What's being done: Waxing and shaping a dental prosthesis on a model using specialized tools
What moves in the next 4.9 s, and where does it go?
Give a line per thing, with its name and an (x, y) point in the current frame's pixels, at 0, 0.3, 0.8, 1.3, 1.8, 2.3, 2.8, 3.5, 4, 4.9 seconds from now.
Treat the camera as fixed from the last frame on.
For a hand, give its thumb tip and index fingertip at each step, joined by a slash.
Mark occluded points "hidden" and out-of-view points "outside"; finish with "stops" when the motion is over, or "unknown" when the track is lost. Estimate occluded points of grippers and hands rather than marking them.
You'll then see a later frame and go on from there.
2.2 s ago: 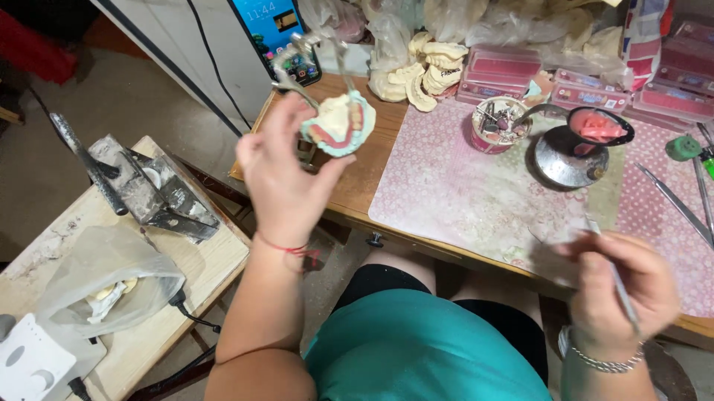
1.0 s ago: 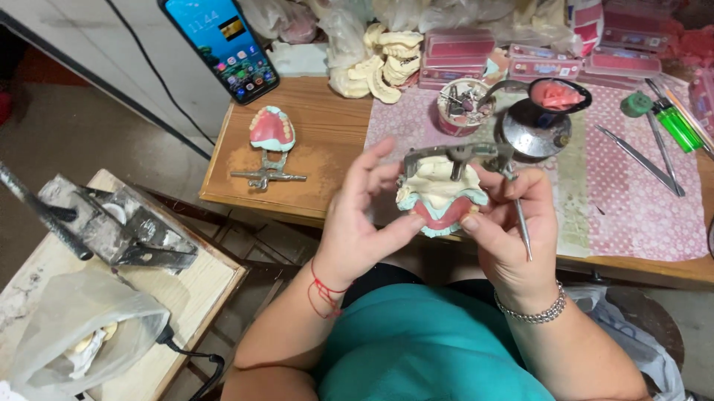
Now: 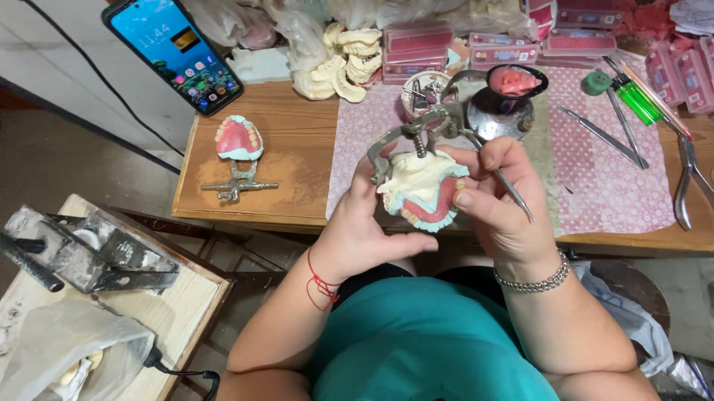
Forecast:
lower denture model on metal articulator: (421, 178) (417, 167) (403, 99) (410, 102) (400, 103) (414, 108) (420, 114) (417, 112) stops
metal wax spatula: (499, 175) (519, 178) (588, 132) (584, 118) (565, 123) (571, 119) (569, 120) (577, 118) (578, 119) (596, 112)
left hand: (432, 248)/(390, 144) (430, 226)/(408, 164) (428, 161)/(377, 82) (436, 152)/(388, 97) (420, 154)/(377, 112) (435, 158)/(400, 98) (441, 164)/(420, 101) (439, 160)/(420, 110) (442, 158)/(417, 95) (440, 157)/(407, 104)
right hand: (455, 196)/(492, 164) (479, 182)/(490, 147) (561, 112)/(564, 118) (583, 106)/(565, 105) (569, 113)/(550, 112) (576, 111)/(564, 108) (572, 112)/(557, 107) (584, 110)/(564, 106) (588, 109)/(567, 108) (615, 104)/(586, 102)

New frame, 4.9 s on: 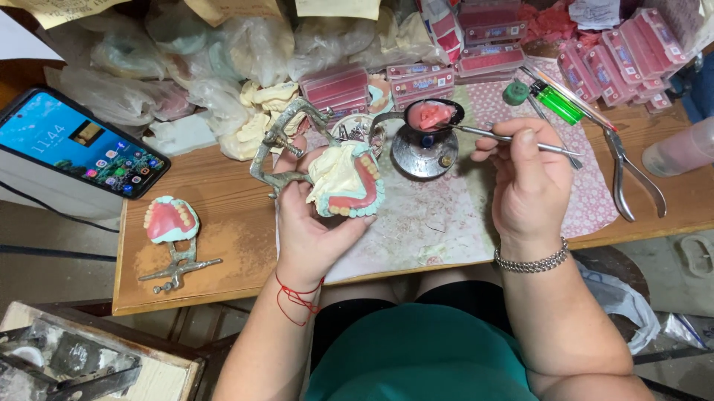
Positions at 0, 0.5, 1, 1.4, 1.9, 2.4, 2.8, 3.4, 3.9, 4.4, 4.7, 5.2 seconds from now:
metal wax spatula: (513, 139) (508, 142) (498, 136) (498, 138) (510, 154) (503, 139) (509, 146) (495, 151) stops
right hand: (528, 131)/(503, 129) (516, 133)/(490, 124) (510, 133)/(489, 120) (501, 136)/(487, 118) (518, 144)/(494, 139) (506, 136)/(490, 120) (518, 144)/(499, 127) (506, 139)/(483, 141) (496, 142)/(477, 136) (499, 142)/(479, 136) stops

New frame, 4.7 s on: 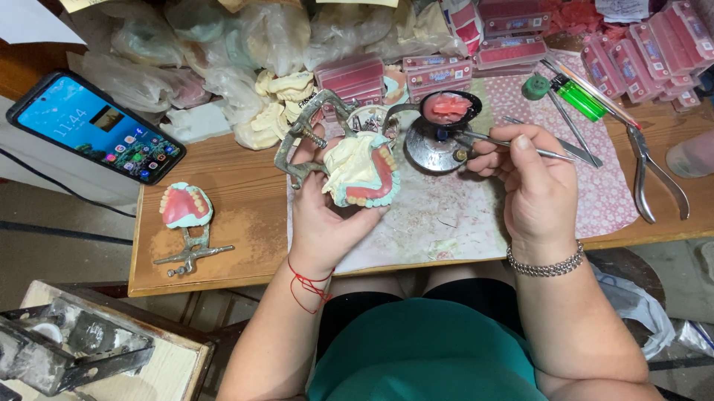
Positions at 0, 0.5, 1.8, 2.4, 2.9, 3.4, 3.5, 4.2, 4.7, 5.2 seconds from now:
lower denture model on metal articulator: (353, 159) (353, 160) (355, 164) (353, 162) (353, 163) (353, 163) (353, 163) (356, 165) (359, 170) (363, 170)
metal wax spatula: (510, 146) (510, 146) (511, 149) (514, 148) (526, 137) (526, 139) (530, 138) (533, 143) (460, 205) (451, 220)
left hand: (382, 200)/(345, 154) (385, 202)/(351, 153) (385, 206)/(356, 152) (382, 205)/(353, 148) (380, 207)/(358, 157) (378, 206)/(355, 155) (378, 206)/(354, 155) (383, 207)/(352, 151) (386, 217)/(359, 155) (389, 217)/(357, 152)
right hand: (519, 139)/(497, 133) (521, 142)/(497, 134) (521, 140)/(498, 139) (522, 140)/(501, 136) (536, 127)/(519, 128) (534, 128)/(518, 130) (540, 129)/(524, 131) (538, 134)/(526, 134) (468, 204)/(451, 200) (458, 223)/(448, 219)

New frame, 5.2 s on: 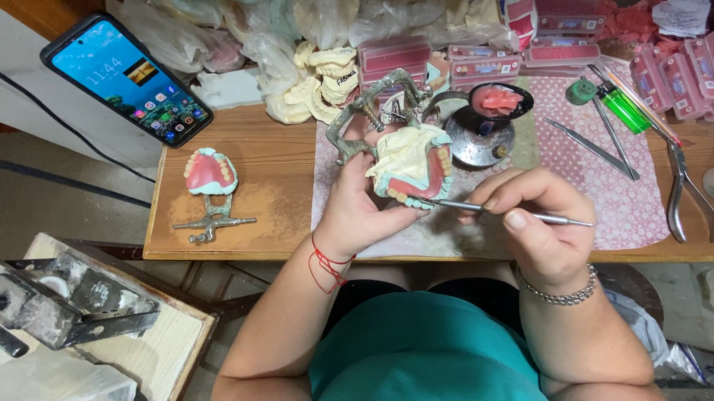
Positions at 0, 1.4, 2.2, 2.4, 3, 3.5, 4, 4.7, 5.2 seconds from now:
metal wax spatula: (502, 212) (589, 135) (513, 205) (517, 208) (600, 129) (584, 133) (538, 186) (518, 199) (602, 135)
left hand: (426, 204)/(402, 133) (423, 199)/(405, 133) (423, 204)/(413, 144) (422, 201)/(410, 145) (418, 202)/(389, 139) (421, 201)/(390, 145) (417, 203)/(384, 130) (415, 204)/(381, 124) (421, 197)/(374, 109)
right hand: (511, 216)/(497, 211) (613, 125)/(583, 129) (526, 204)/(509, 201) (530, 206)/(512, 203) (628, 119)/(595, 119) (602, 119)/(579, 125) (566, 178)/(538, 180) (532, 196)/(516, 191) (628, 124)/(594, 125)

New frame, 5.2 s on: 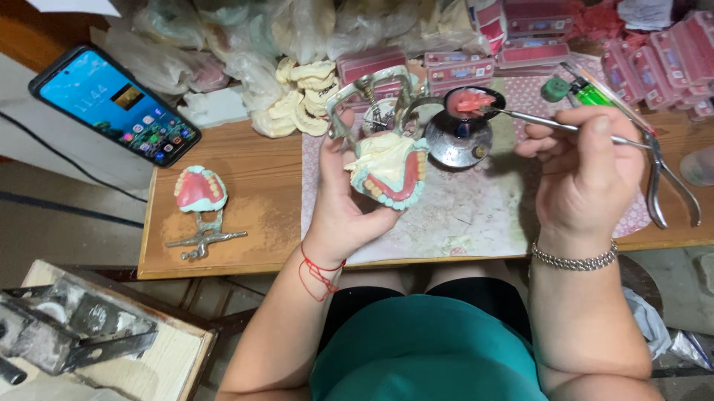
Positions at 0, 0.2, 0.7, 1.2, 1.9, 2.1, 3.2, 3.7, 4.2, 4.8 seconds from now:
lower denture model on metal articulator: (385, 156) (385, 152) (384, 155) (394, 161) (395, 162) (394, 160) (390, 157) (395, 161) stops
metal wax spatula: (571, 129) (566, 125) (558, 128) (500, 190) (504, 194) (498, 196) (559, 127) (519, 173) (498, 182) (505, 183)
left hand: (404, 199)/(352, 118) (402, 202)/(358, 134) (404, 201)/(356, 132) (404, 209)/(357, 127) (406, 207)/(361, 125) (404, 209)/(361, 127) (409, 209)/(356, 126) (412, 207)/(361, 122) (410, 207)/(366, 120) (404, 209)/(368, 119)
right hand: (592, 118)/(563, 120) (584, 110)/(555, 115) (571, 115)/(553, 121) (516, 179)/(495, 183) (510, 190)/(498, 182) (506, 191)/(496, 183) (569, 111)/(554, 119) (536, 160)/(514, 166) (500, 176)/(487, 174) (498, 180)/(490, 171)

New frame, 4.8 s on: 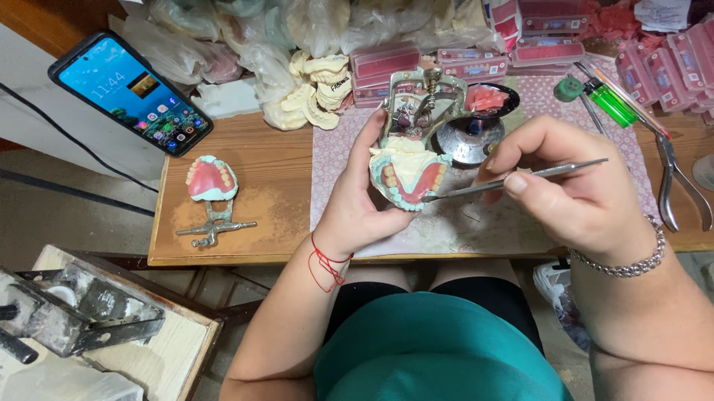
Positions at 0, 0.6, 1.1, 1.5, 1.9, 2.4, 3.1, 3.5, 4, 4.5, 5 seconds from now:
lower denture model on metal articulator: (411, 158) (396, 152) (401, 155) (410, 160) (410, 158) (406, 155) (399, 154) (406, 157) stops
metal wax spatula: (517, 179) (585, 118) (579, 120) (527, 166) (525, 169) (592, 161) (572, 118) (595, 134) (537, 183) (538, 186) (540, 198)
left hand: (413, 204)/(380, 113) (413, 204)/(364, 119) (416, 206)/(368, 120) (416, 207)/(378, 116) (414, 207)/(380, 114) (419, 202)/(374, 114) (421, 206)/(367, 120) stops
right hand: (509, 175)/(501, 167) (606, 96)/(570, 106) (598, 104)/(573, 111) (539, 150)/(518, 155) (526, 162)/(511, 158) (589, 151)/(562, 143) (581, 102)/(565, 111) (606, 119)/(580, 126) (537, 175)/(524, 172) (534, 180)/(522, 172) (541, 193)/(532, 183)

